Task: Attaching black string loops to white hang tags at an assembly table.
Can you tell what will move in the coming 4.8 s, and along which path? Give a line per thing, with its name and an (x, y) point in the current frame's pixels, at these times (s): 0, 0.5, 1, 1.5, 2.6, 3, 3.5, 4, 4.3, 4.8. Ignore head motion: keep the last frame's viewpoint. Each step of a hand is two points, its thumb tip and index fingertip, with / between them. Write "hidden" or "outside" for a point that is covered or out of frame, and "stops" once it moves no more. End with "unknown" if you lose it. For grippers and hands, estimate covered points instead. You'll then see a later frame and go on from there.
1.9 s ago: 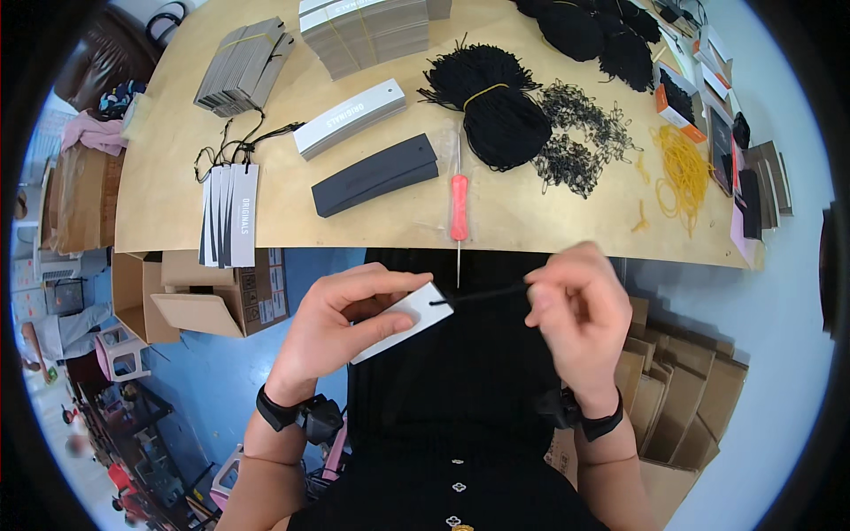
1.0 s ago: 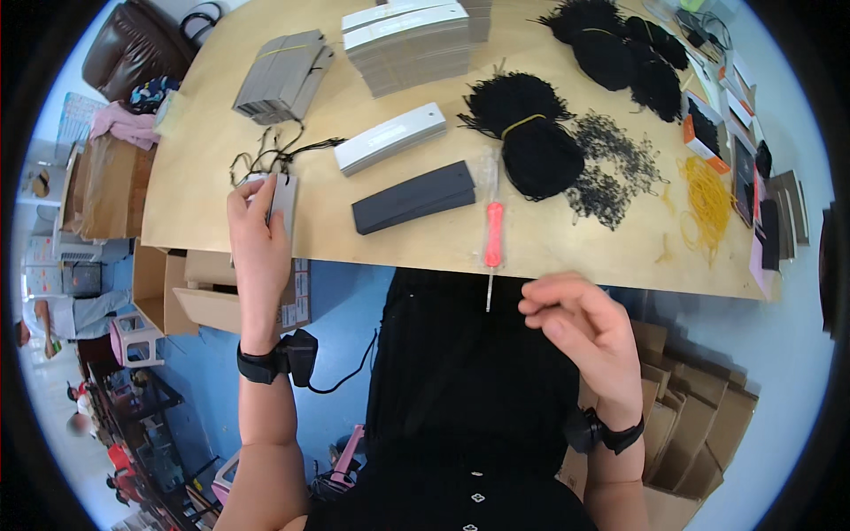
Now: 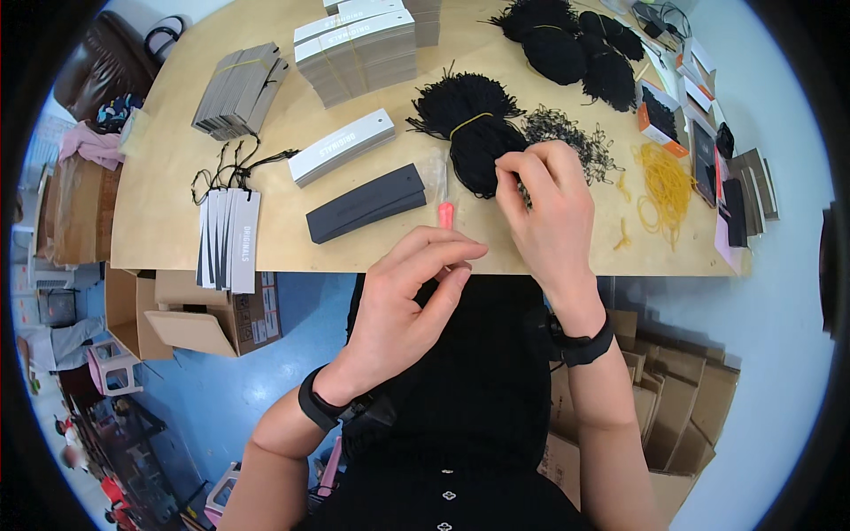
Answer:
black string loop: (506, 170) (449, 263) (468, 277) (480, 301) (450, 277) (460, 276) (468, 279) (468, 279) (464, 286) (455, 295)
small black safety pin: hidden hidden hidden hidden (553, 223) (513, 277) (482, 277) (476, 275) (468, 287) hidden
left hand: (458, 271)/(478, 244) (451, 205)/(482, 209) (467, 287)/(481, 286) (475, 313)/(485, 307) (447, 282)/(450, 278) (452, 280)/(458, 276) (455, 286)/(461, 276) (455, 283)/(461, 274) (458, 288)/(465, 283) (436, 297)/(452, 287)
right hand: (506, 176)/(512, 168) (462, 341)/(463, 331) (505, 291)/(516, 267) (497, 305)/(503, 298) (565, 228)/(570, 226) (523, 263)/(513, 278) (495, 267)/(485, 295) (490, 268)/(473, 290) (496, 292)/(500, 266) (473, 307)/(483, 304)

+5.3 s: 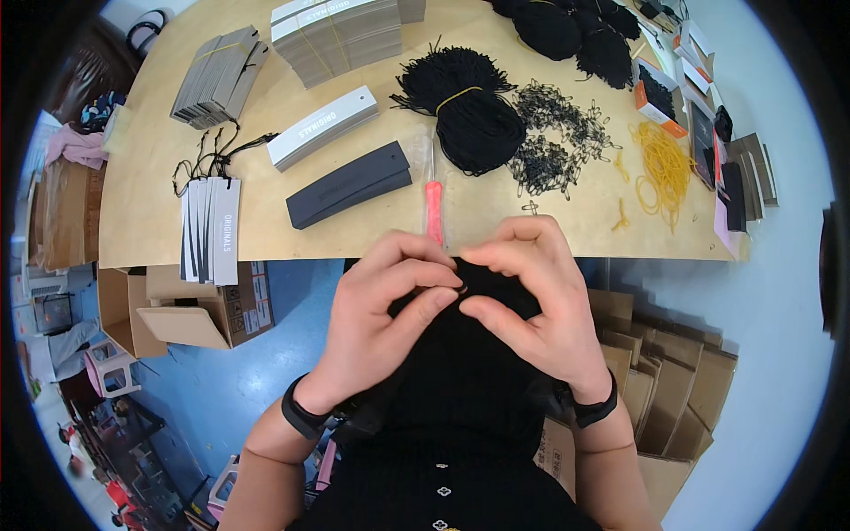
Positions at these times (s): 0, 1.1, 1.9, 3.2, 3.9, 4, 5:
white hang tag: (320, 122) (320, 122) (320, 122) (326, 118) (351, 178) (353, 187) (409, 296)
black hang tag: (348, 181) (348, 181) (348, 181) (348, 181) (356, 182) (357, 190) (410, 300)
black string loop: (460, 288) (450, 302) (449, 280) (462, 303) (465, 311) (471, 310) (452, 301)
left hand: (451, 292)/(452, 275) (443, 300)/(450, 295) (441, 287)/(446, 277) (337, 122)/(329, 98) (355, 194)/(350, 158) (356, 207)/(352, 167) (425, 308)/(431, 286)
right hand: (464, 297)/(484, 277) (474, 314)/(466, 290) (467, 291)/(472, 280) (484, 322)/(490, 318) (486, 328)/(492, 325) (492, 326)/(498, 323) (475, 310)/(482, 303)

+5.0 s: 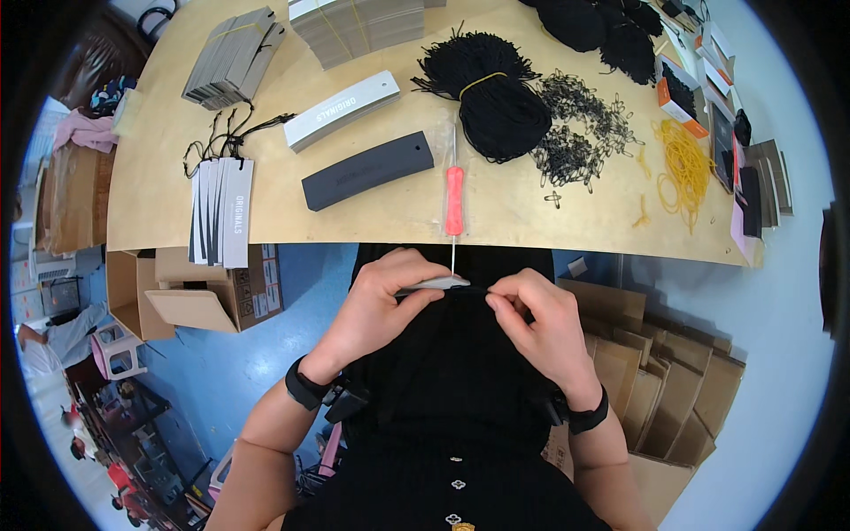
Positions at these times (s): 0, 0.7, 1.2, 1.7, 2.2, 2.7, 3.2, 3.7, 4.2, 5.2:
white hang tag: (425, 284) (426, 300) (406, 321) (397, 305) (403, 300) (313, 255) (236, 210) (244, 215) stops
black hang tag: (425, 288) (415, 308) (406, 325) hidden hidden hidden hidden hidden hidden hidden
black string loop: (469, 291) (456, 311) (457, 308) (454, 315) (451, 301) (330, 210) (241, 142) stops
black string loop: hidden hidden hidden hidden hidden hidden hidden (515, 148) (515, 141) (478, 249)
left hand: (440, 297)/(447, 275) (436, 309)/(445, 296) (413, 334)/(438, 314) (411, 319)/(424, 298) (419, 316)/(434, 287) (296, 253)/(302, 178) (230, 211)/(223, 168) (426, 245)/(451, 224) (458, 249)/(477, 227) (469, 256)/(489, 255)
right hand: (492, 301)/(499, 294) (465, 328)/(477, 323) (473, 311)/(469, 285) (480, 313)/(487, 354) (461, 317)/(462, 311) (583, 257)/(511, 240) (530, 228)/(525, 212) (522, 156)/(529, 148) (524, 151)/(528, 139) (508, 265)/(513, 221)

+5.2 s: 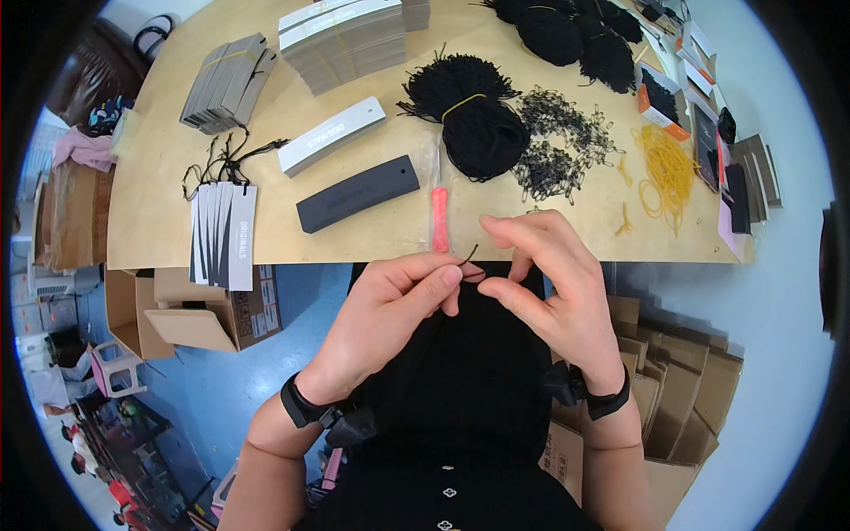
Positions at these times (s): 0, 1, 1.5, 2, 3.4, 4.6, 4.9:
black string loop: (464, 264) (465, 285) (463, 272) (471, 275) (463, 287) (443, 285) (444, 283)
small black safety pin: (535, 212) (535, 212) (546, 213) (485, 270) hidden hidden hidden
left hand: (455, 271)/(475, 270) (460, 291)/(466, 288) (457, 282)/(464, 276) (460, 284)/(466, 272) (448, 291)/(458, 279) (437, 285)/(443, 277) (440, 286)/(443, 278)
right hand: (493, 278)/(495, 237) (549, 239)/(555, 232) (551, 224)/(558, 224) (501, 260)/(488, 286) (468, 303)/(477, 288) (463, 298)/(457, 270) (465, 294)/(460, 271)

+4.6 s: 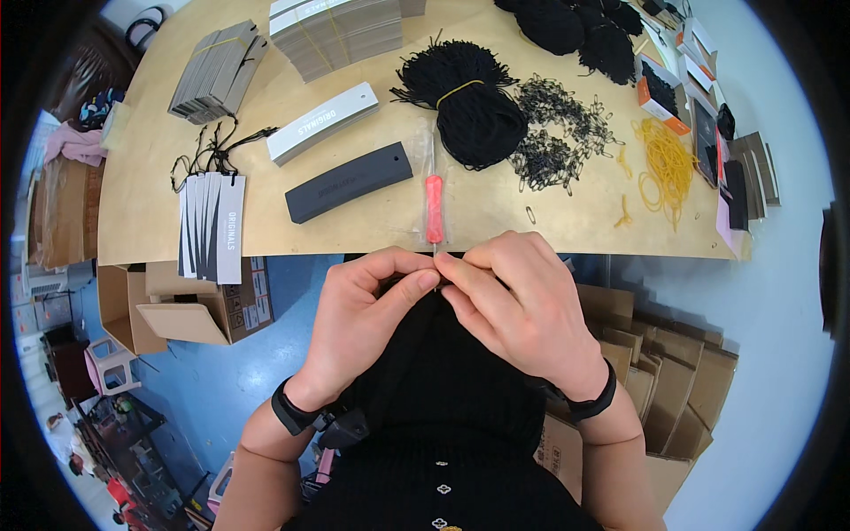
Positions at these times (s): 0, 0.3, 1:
right hand: (459, 291)/(453, 262) (461, 286)/(456, 263) (463, 275)/(470, 261)

